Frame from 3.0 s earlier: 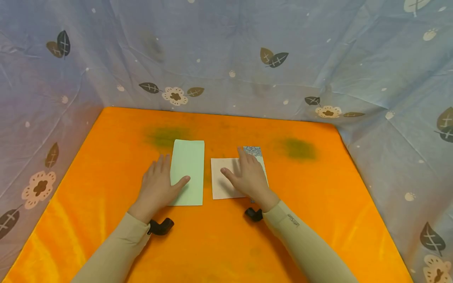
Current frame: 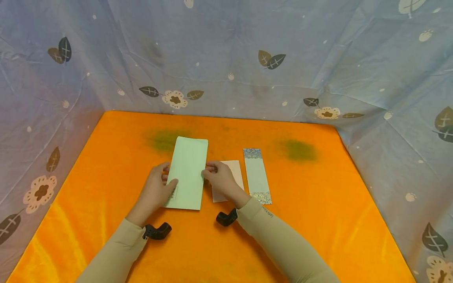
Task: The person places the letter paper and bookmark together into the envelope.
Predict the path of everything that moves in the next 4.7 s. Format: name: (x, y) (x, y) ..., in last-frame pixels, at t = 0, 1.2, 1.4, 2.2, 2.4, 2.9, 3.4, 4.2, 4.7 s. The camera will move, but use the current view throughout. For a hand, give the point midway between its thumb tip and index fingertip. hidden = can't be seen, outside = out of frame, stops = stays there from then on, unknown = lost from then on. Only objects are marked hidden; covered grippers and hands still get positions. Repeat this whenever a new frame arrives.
light green envelope: (187, 173) (186, 174) (185, 173) (182, 170) (183, 170) (181, 171) (178, 171) (175, 173) (172, 175)
left hand: (173, 172) (171, 169) (171, 168) (182, 173) (182, 173) (179, 174) (176, 175) stops
right hand: (205, 167) (206, 171) (204, 173) (200, 177) (200, 178) (207, 171) (214, 162) (212, 166) (207, 172)

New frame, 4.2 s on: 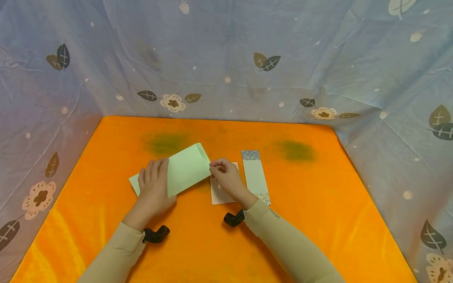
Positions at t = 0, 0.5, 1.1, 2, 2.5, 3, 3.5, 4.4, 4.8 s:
pale pink letter paper: (225, 184) (225, 184) (225, 184) (225, 184) (225, 184) (226, 183) (225, 184) (229, 184) (235, 176)
right hand: (211, 168) (205, 174) (219, 166) (233, 164) (232, 166) (232, 168) (233, 169) (243, 167) (253, 163)

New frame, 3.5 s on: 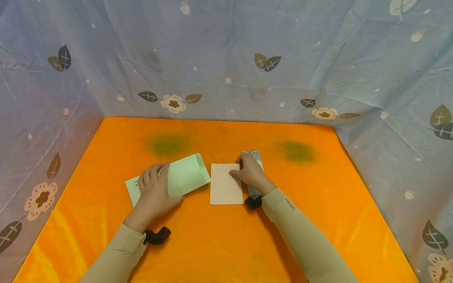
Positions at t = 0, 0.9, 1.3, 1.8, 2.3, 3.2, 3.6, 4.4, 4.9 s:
light green envelope: (171, 179) (174, 179) (176, 179) (176, 179) (178, 180) stops
pale pink letter paper: (226, 184) (230, 185) (236, 176) (239, 160) (236, 155) (232, 152) (230, 154) (229, 154) (227, 157)
left hand: (176, 181) (179, 180) (180, 180) (182, 180) (183, 181) stops
right hand: (234, 169) (244, 167) (254, 163) (261, 154) (260, 153) (256, 152) (253, 155) (253, 155) (250, 158)

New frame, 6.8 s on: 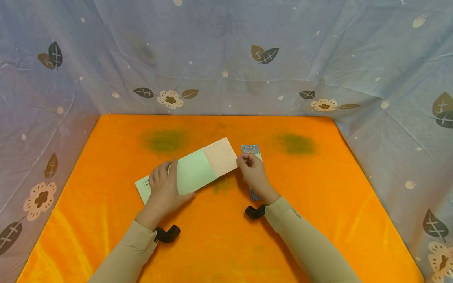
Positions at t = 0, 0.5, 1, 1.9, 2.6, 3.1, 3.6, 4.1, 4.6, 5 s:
right hand: (239, 159) (236, 161) (233, 163) (230, 166) (227, 168) (226, 169) (223, 171) (221, 172) stops

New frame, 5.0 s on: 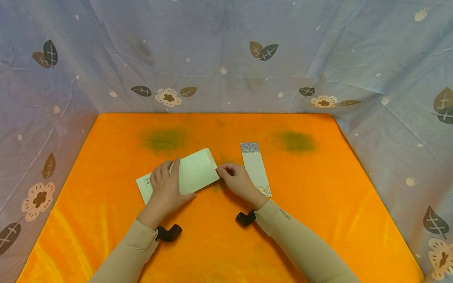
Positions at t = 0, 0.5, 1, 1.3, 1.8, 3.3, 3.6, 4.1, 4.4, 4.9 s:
right hand: (218, 171) (217, 171) (224, 167) (235, 162) (251, 158) (257, 163) (258, 165) (261, 162) (265, 162) (269, 156)

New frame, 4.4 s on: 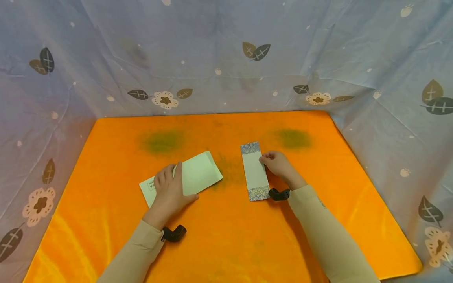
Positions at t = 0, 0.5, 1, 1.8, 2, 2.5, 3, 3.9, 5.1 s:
bookmark with blue patterned ends: (255, 171) (254, 161) (252, 156) (245, 150) (243, 150) (239, 153) (235, 154) (233, 157) (226, 160)
right hand: (262, 159) (265, 154) (265, 152) (259, 152) (258, 153) (253, 155) (247, 159) (255, 150) (249, 155)

